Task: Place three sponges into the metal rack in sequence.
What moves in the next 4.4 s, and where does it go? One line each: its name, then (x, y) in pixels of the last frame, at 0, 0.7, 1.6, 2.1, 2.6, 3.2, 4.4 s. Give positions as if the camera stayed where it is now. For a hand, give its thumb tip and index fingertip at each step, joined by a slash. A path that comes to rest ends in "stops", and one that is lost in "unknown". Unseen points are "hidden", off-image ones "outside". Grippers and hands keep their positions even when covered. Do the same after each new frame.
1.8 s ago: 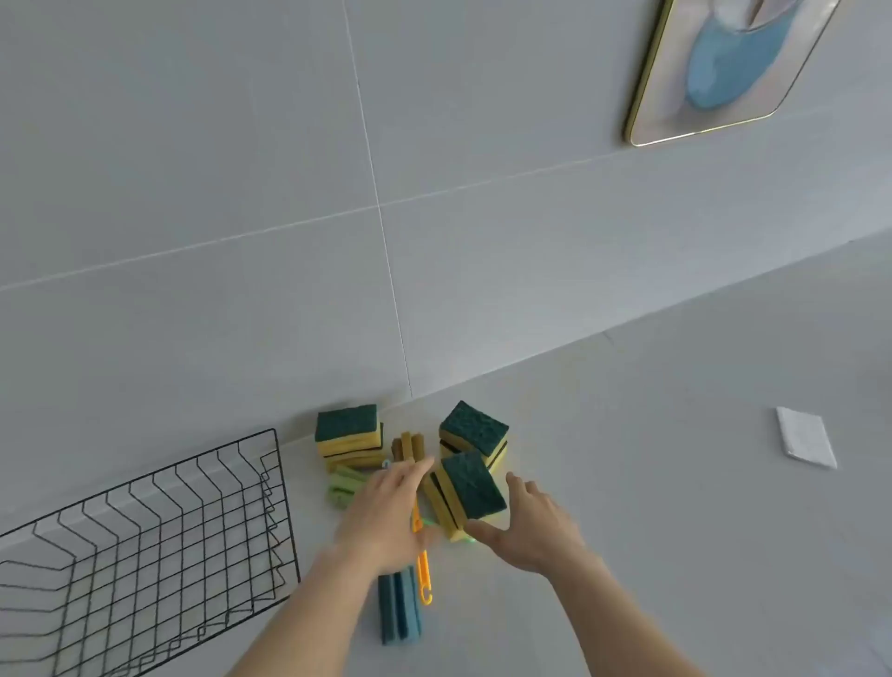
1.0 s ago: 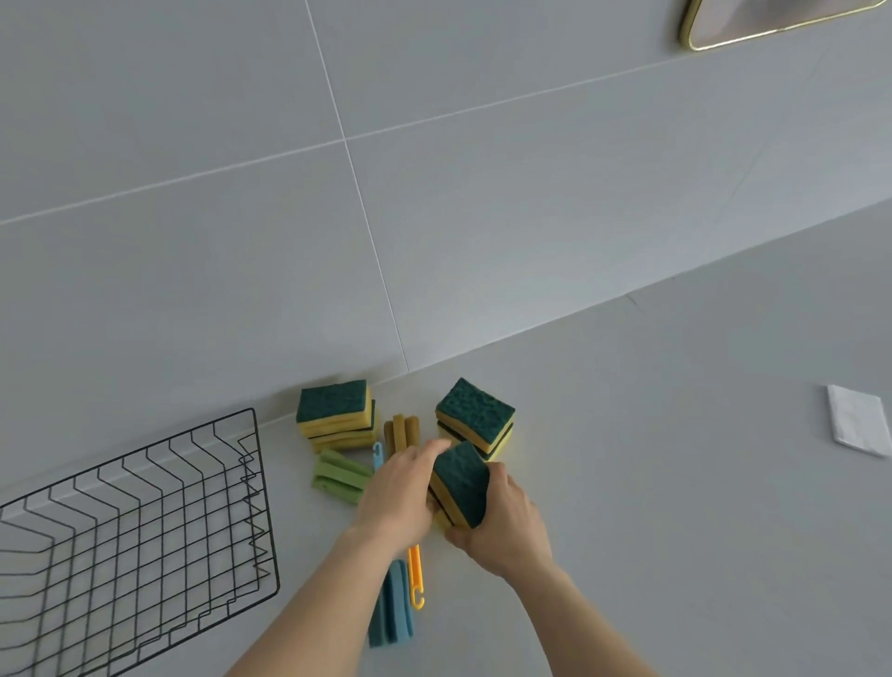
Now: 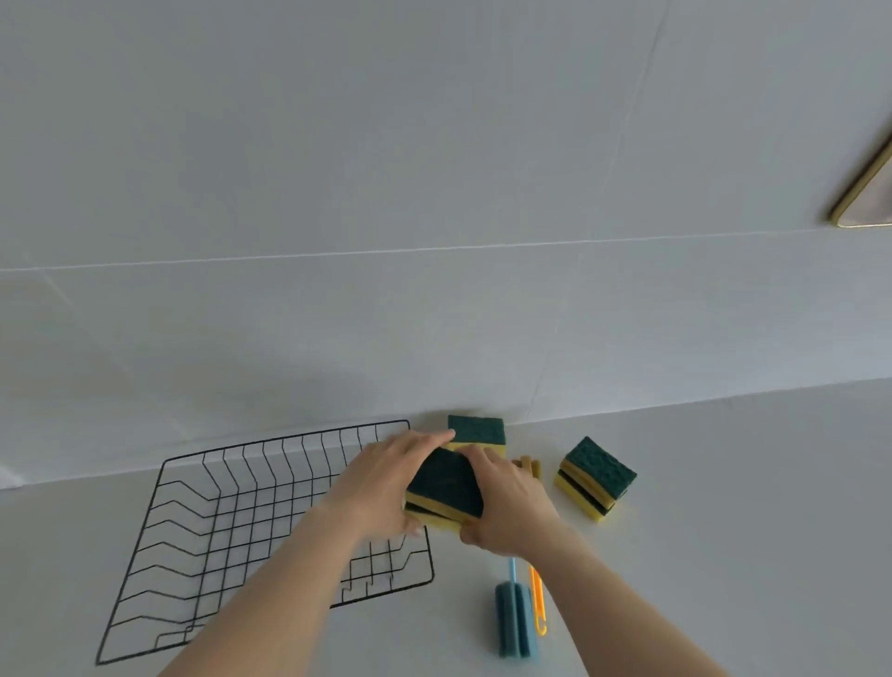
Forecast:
green and yellow sponge stack: (443, 489) (243, 499) (226, 493) (221, 491) (210, 492) stops
left hand: (426, 530)/(449, 426) (237, 529)/(238, 456) (205, 524)/(216, 467) (205, 525)/(209, 450) (234, 515)/(224, 434) (429, 521)/(418, 438) (568, 484)/(602, 448)
right hand: (457, 528)/(456, 452) (268, 523)/(258, 465) (245, 514)/(239, 466) (237, 519)/(236, 454) (248, 504)/(285, 438) (453, 507)/(485, 445) (590, 510)/(607, 460)

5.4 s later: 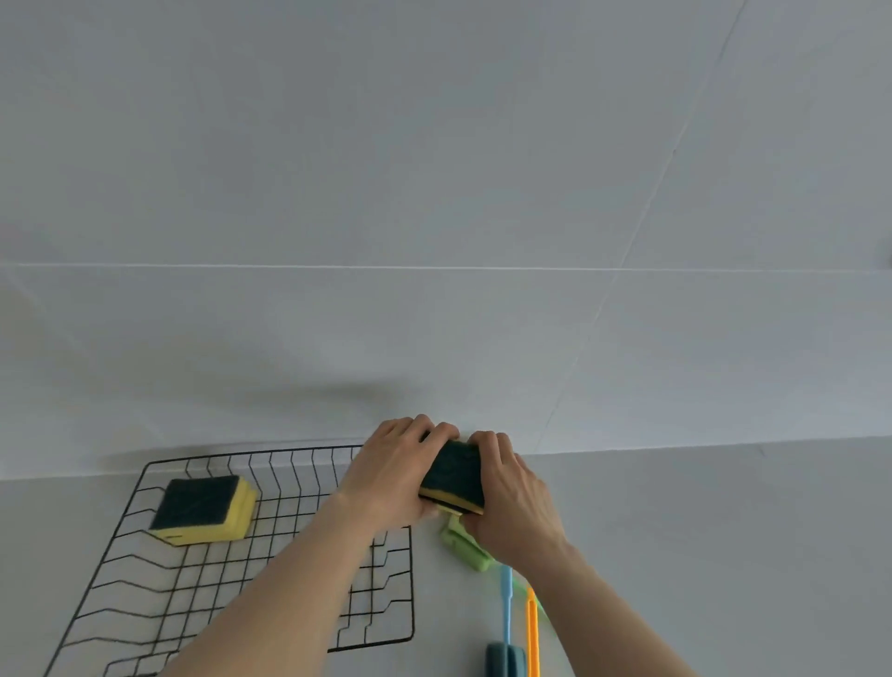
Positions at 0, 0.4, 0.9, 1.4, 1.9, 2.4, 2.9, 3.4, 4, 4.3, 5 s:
green and yellow sponge stack: (453, 477) (323, 493) (282, 501) (286, 501) (283, 498) (283, 498) (266, 497) stops
green and yellow sponge stack: (473, 476) (473, 476) (473, 476) (473, 476) (473, 476) (473, 476) (473, 476) (473, 476) (476, 476) (478, 486) (461, 461)
left hand: (441, 509)/(454, 436) (314, 532)/(312, 441) (272, 538)/(271, 466) (268, 544)/(266, 472) (265, 540)/(267, 465) (260, 544)/(266, 468) (286, 518)/(272, 450) (405, 507)/(395, 442) (467, 497)/(469, 433) (462, 507)/(464, 455) (443, 485)/(447, 429)
right hand: (468, 513)/(470, 450) (340, 530)/(331, 459) (301, 524)/(288, 469) (304, 526)/(294, 460) (294, 522)/(302, 445) (292, 526)/(301, 457) (304, 504)/(335, 448) (435, 502)/(465, 444) (490, 511)/(507, 438) (484, 514)/(494, 460) (481, 485)/(478, 430)

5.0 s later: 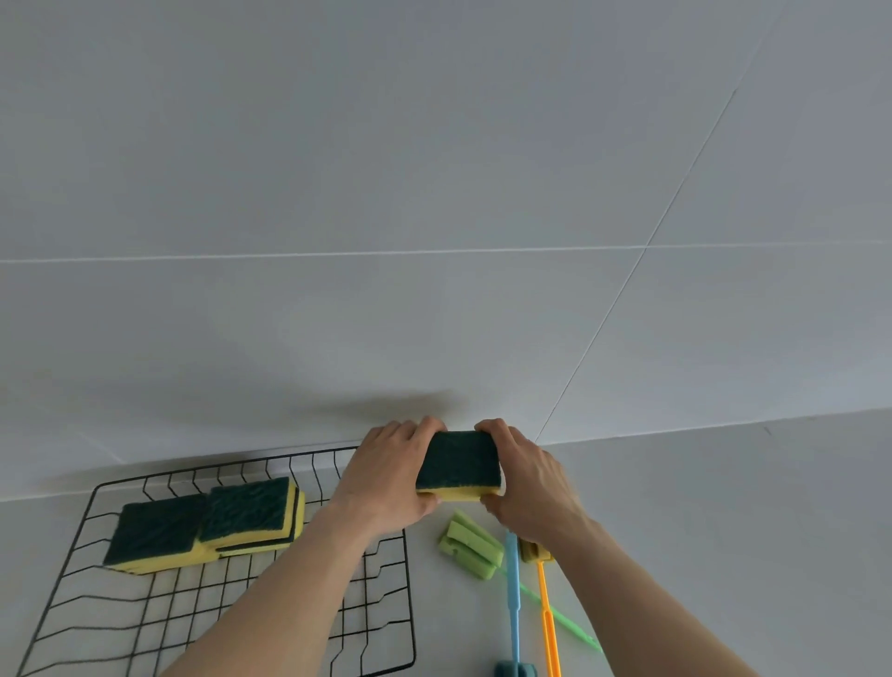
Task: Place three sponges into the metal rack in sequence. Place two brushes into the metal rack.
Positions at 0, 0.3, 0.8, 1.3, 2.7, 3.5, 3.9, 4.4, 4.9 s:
green and yellow sponge stack: (459, 465) (387, 476) (327, 487) (329, 500) stops
green sponge brush: (499, 568) (499, 568) (499, 568) (499, 568) (499, 568) (499, 568) (499, 568) (503, 572) (486, 486)
yellow brush with orange handle: (542, 582) (542, 582) (542, 582) (542, 582) (542, 582) (542, 582) (542, 582) (541, 576) (543, 485)
left hand: (440, 495)/(442, 433) (373, 512)/(366, 439) (322, 527)/(308, 454) (316, 544)/(308, 476) (307, 540)/(304, 470) (413, 549)/(404, 504) (482, 577)/(494, 518) (470, 561)/(487, 531) (461, 504)/(465, 465)
right hand: (483, 493)/(477, 432) (413, 504)/(404, 438) (360, 509)/(345, 442) (359, 521)/(349, 459) (337, 525)/(347, 455) (471, 552)/(481, 520) (538, 604)/(563, 588) (563, 623)/(563, 598) (566, 525)/(569, 508)

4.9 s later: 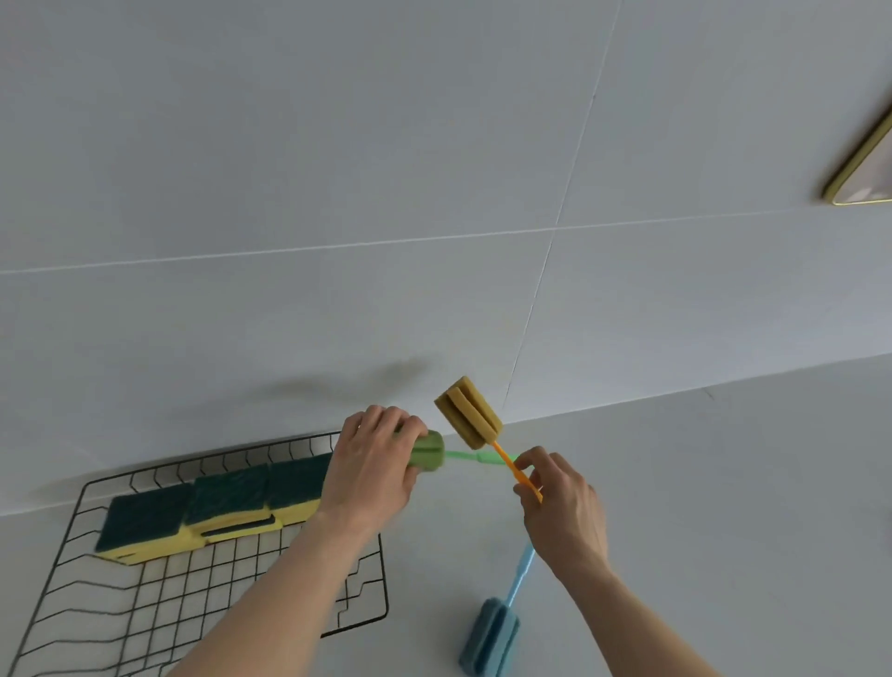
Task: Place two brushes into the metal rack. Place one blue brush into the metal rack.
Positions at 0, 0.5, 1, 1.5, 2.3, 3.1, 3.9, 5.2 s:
green sponge brush: (445, 454) (222, 574) (162, 639) stops
yellow brush with orange handle: (502, 454) (280, 526) (206, 574) (180, 583) (183, 578) stops
blue sponge brush: (511, 596) (511, 596) (511, 596) (511, 596) (511, 596) (511, 596) (509, 587) (332, 520)
left hand: (422, 471)/(424, 436) (190, 613)/(186, 565) (124, 658)/(132, 611) (100, 632)/(99, 620) (121, 613)/(134, 574) (251, 587)/(256, 548) (520, 632)/(494, 565) (249, 521)/(218, 473)
right hand: (518, 482)/(519, 466) (324, 536)/(308, 526) (248, 574)/(233, 561) (246, 576)/(218, 567) (225, 582)/(219, 559) (347, 563)/(347, 546) (543, 597)/(545, 570) (339, 556)/(350, 518)

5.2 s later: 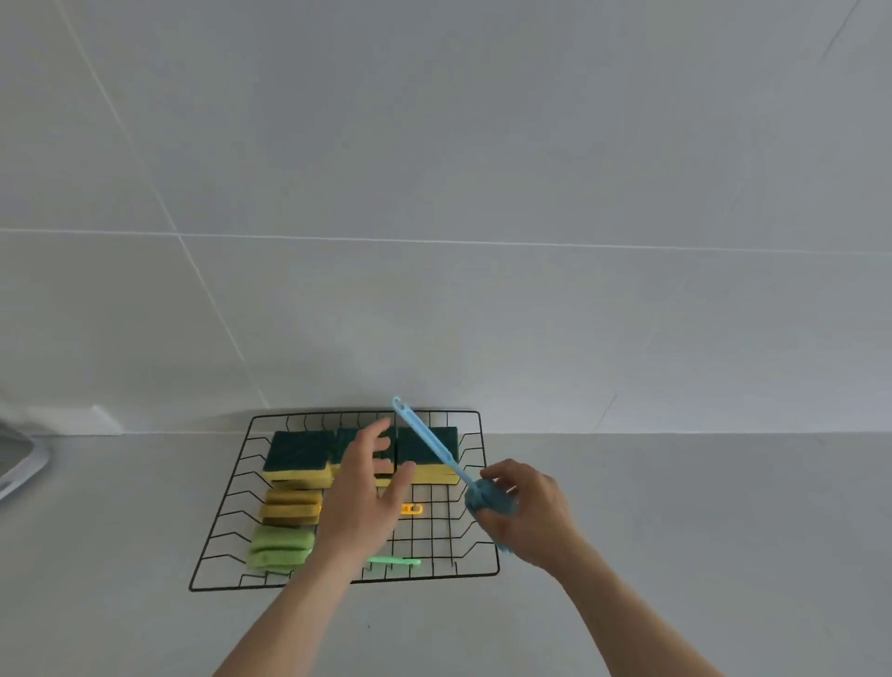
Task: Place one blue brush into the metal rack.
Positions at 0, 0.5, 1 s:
blue sponge brush: (466, 477) (381, 515) (378, 524)
left hand: (414, 458)/(388, 418) (291, 513)/(301, 500) (302, 538)/(311, 525)
right hand: (474, 507)/(481, 478) (400, 527)/(393, 498) (396, 531)/(392, 505)

